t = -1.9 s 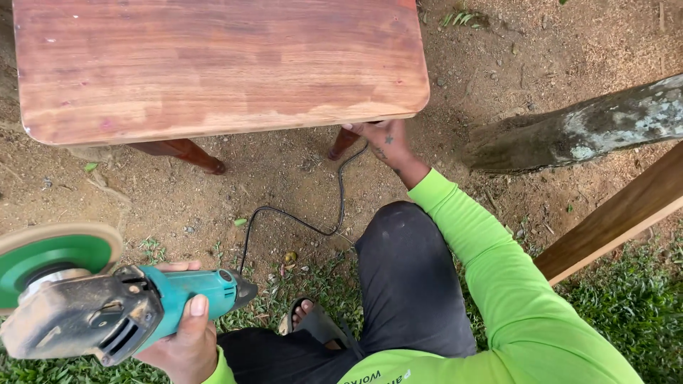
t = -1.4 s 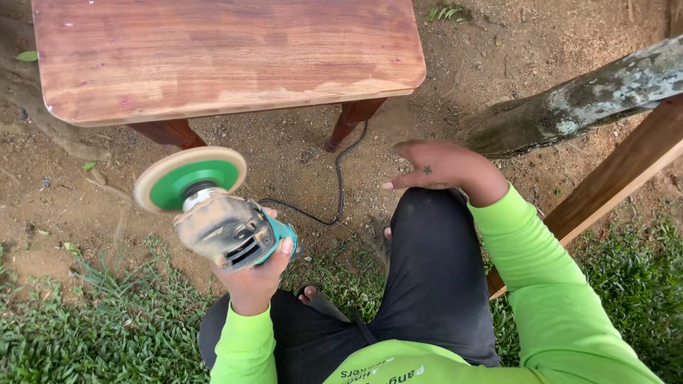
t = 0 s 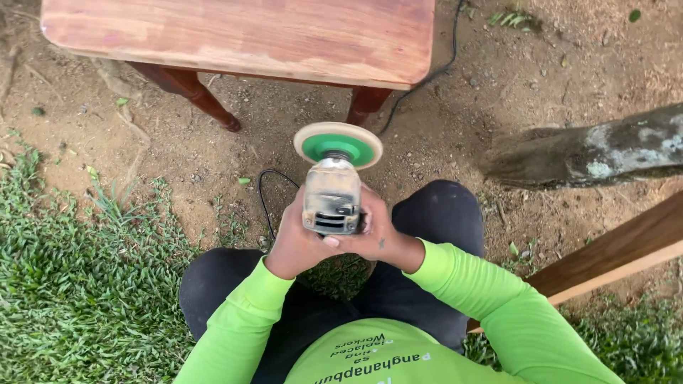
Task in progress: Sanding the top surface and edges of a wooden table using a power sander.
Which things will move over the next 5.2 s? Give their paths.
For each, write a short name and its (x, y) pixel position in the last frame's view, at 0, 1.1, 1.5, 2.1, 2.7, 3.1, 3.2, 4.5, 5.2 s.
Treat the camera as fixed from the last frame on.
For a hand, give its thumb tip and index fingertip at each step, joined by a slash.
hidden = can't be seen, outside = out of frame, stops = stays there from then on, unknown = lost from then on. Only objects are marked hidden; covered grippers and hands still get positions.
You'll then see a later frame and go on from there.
teal power sander with green disc: (333, 187) (320, 150) (327, 145) (324, 143) (338, 137) (338, 136) (339, 135) (334, 152) (337, 141)
left hand: (353, 237)/(334, 190) (348, 178)/(321, 148) (350, 172)/(325, 140) (348, 171)/(320, 139) (361, 164)/(333, 137) (360, 163)/(329, 134) (360, 162)/(328, 130) (354, 175)/(325, 147) (358, 167)/(337, 134)
right hand: (328, 241)/(326, 187) (321, 194)/(337, 141) (324, 181)/(339, 139) (321, 177)/(334, 137) (338, 172)/(348, 132) (337, 169)/(350, 128) (338, 168)/(349, 127) (342, 184)/(349, 137) (334, 175)/(351, 133)

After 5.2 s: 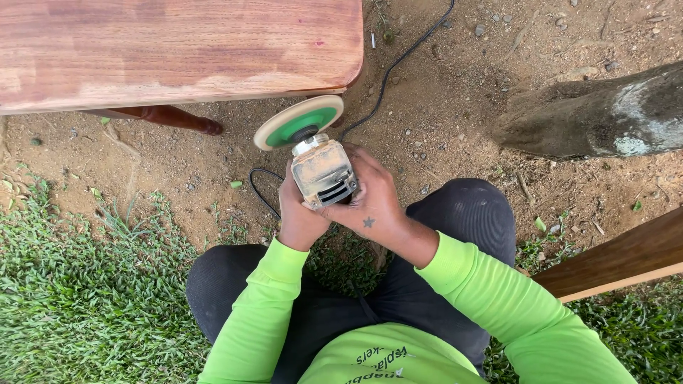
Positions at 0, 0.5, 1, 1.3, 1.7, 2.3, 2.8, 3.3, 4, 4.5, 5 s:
teal power sander with green disc: (317, 162) (316, 160) (326, 155) (329, 162) (307, 163) (329, 150) (286, 161) (314, 160) (335, 151) (379, 178) (349, 173)
left hand: (347, 187)/(320, 151) (343, 182)/(318, 150) (347, 176)/(318, 147) (354, 183)/(326, 152) (335, 183)/(322, 161) (348, 175)/(323, 140) (321, 182)/(311, 160) (343, 186)/(328, 156) (355, 176)/(329, 147) (396, 205)/(361, 167) (375, 204)/(363, 167)
right hand: (316, 205)/(331, 151) (316, 201)/(330, 146) (323, 195)/(336, 141) (328, 201)/(342, 144) (313, 204)/(322, 150) (322, 188)/(338, 141) (296, 198)/(310, 143) (317, 199)/(332, 148) (331, 196)/(344, 138) (371, 223)/(375, 176) (337, 216)/(367, 162)

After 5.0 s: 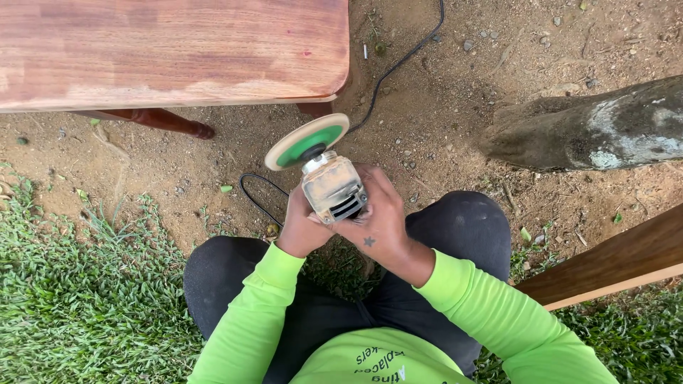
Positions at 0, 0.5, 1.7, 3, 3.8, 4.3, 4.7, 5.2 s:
teal power sander with green disc: (328, 178) (324, 167) (385, 168) (364, 145) (342, 162) (366, 140) (336, 199) (155, 227)
reddish wooden table: (173, 51) (173, 51) (173, 51) (173, 51) (173, 51) (173, 51) (173, 51) (194, 68)
left hand: (353, 209)/(342, 173) (351, 198)/(337, 166) (384, 193)/(362, 163) (382, 175)/(351, 143) (368, 188)/(347, 155) (386, 170)/(357, 134) (370, 219)/(355, 188) (264, 224)/(230, 206)
right hand: (315, 219)/(345, 168) (320, 206)/(342, 159) (367, 209)/(382, 161) (353, 186)/(372, 136) (340, 197)/(362, 146) (356, 181)/(374, 135) (346, 234)/(359, 172) (355, 143)/(362, 63)

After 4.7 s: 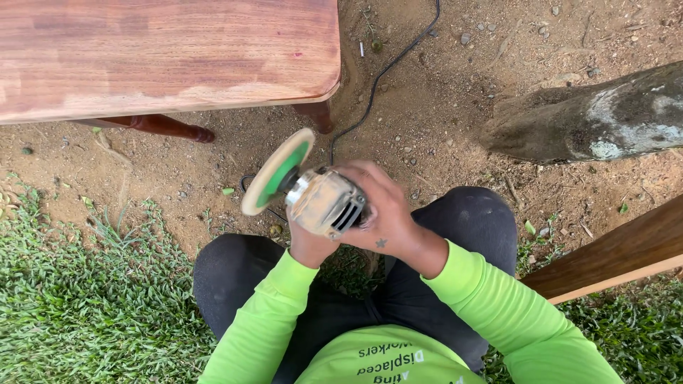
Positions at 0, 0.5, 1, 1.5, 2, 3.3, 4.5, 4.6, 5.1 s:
teal power sander with green disc: (315, 196) (125, 234) outside outside outside (144, 324) (164, 301) stops
reddish wooden table: (169, 54) (158, 67) (192, 43) (133, 45) (152, 100) (62, 227) stops
left hand: (353, 215)/(336, 185) (240, 226)/(203, 209) (66, 189)/outside (8, 178)/outside (123, 310)/(78, 295) (211, 323)/(163, 301) (209, 308)/(174, 289) stops
right hand: (326, 232)/(336, 168) (332, 138)/(336, 56) (301, 112)/(302, 79) (212, 160)/(227, 132) (193, 183)/(203, 151) (167, 374)/(142, 326) (177, 341)/(154, 294) (177, 340)/(154, 293) (168, 340)/(149, 292)

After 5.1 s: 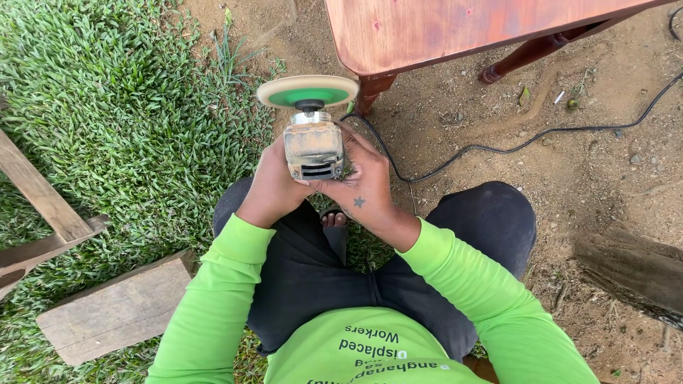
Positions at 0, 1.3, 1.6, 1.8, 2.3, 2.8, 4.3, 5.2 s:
teal power sander with green disc: (312, 139) (309, 132) (309, 130) (310, 128) (323, 132) (305, 132) (301, 139) (343, 156)
left hand: (333, 177)/(317, 136) (326, 172)/(319, 131) (324, 173)/(320, 134) (324, 171)/(320, 133) (339, 169)/(330, 123) (323, 173)/(320, 139) (324, 177)/(312, 140) (362, 186)/(339, 136)
right hand: (303, 176)/(322, 124) (298, 166)/(324, 115) (298, 166)/(326, 112) (301, 164)/(327, 113) (310, 169)/(335, 120) (300, 171)/(326, 116) (296, 179)/(318, 122) (338, 192)/(348, 139)

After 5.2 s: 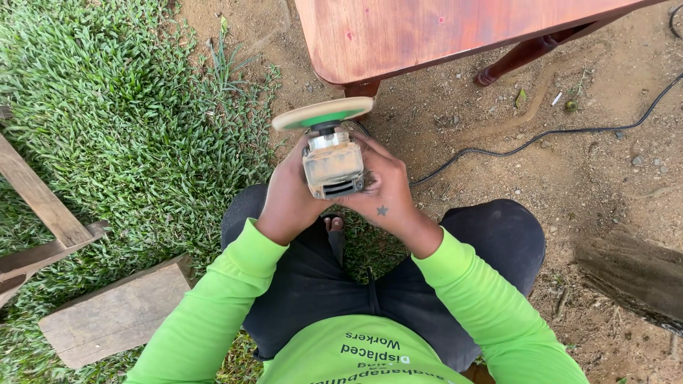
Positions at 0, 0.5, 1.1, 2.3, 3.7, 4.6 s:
teal power sander with green disc: (332, 158) (321, 187) (371, 194) (371, 161) (361, 159) (393, 145)
left hand: (351, 187)/(328, 138) (346, 217)/(336, 182) (392, 231)/(369, 181) (391, 196)/(376, 158) (383, 190)/(362, 156) (409, 180)/(377, 127)
right hand: (327, 193)/(336, 141) (331, 217)/(335, 156) (373, 234)/(375, 179) (375, 202)/(381, 151) (371, 202)/(369, 149) (395, 191)/(394, 146)

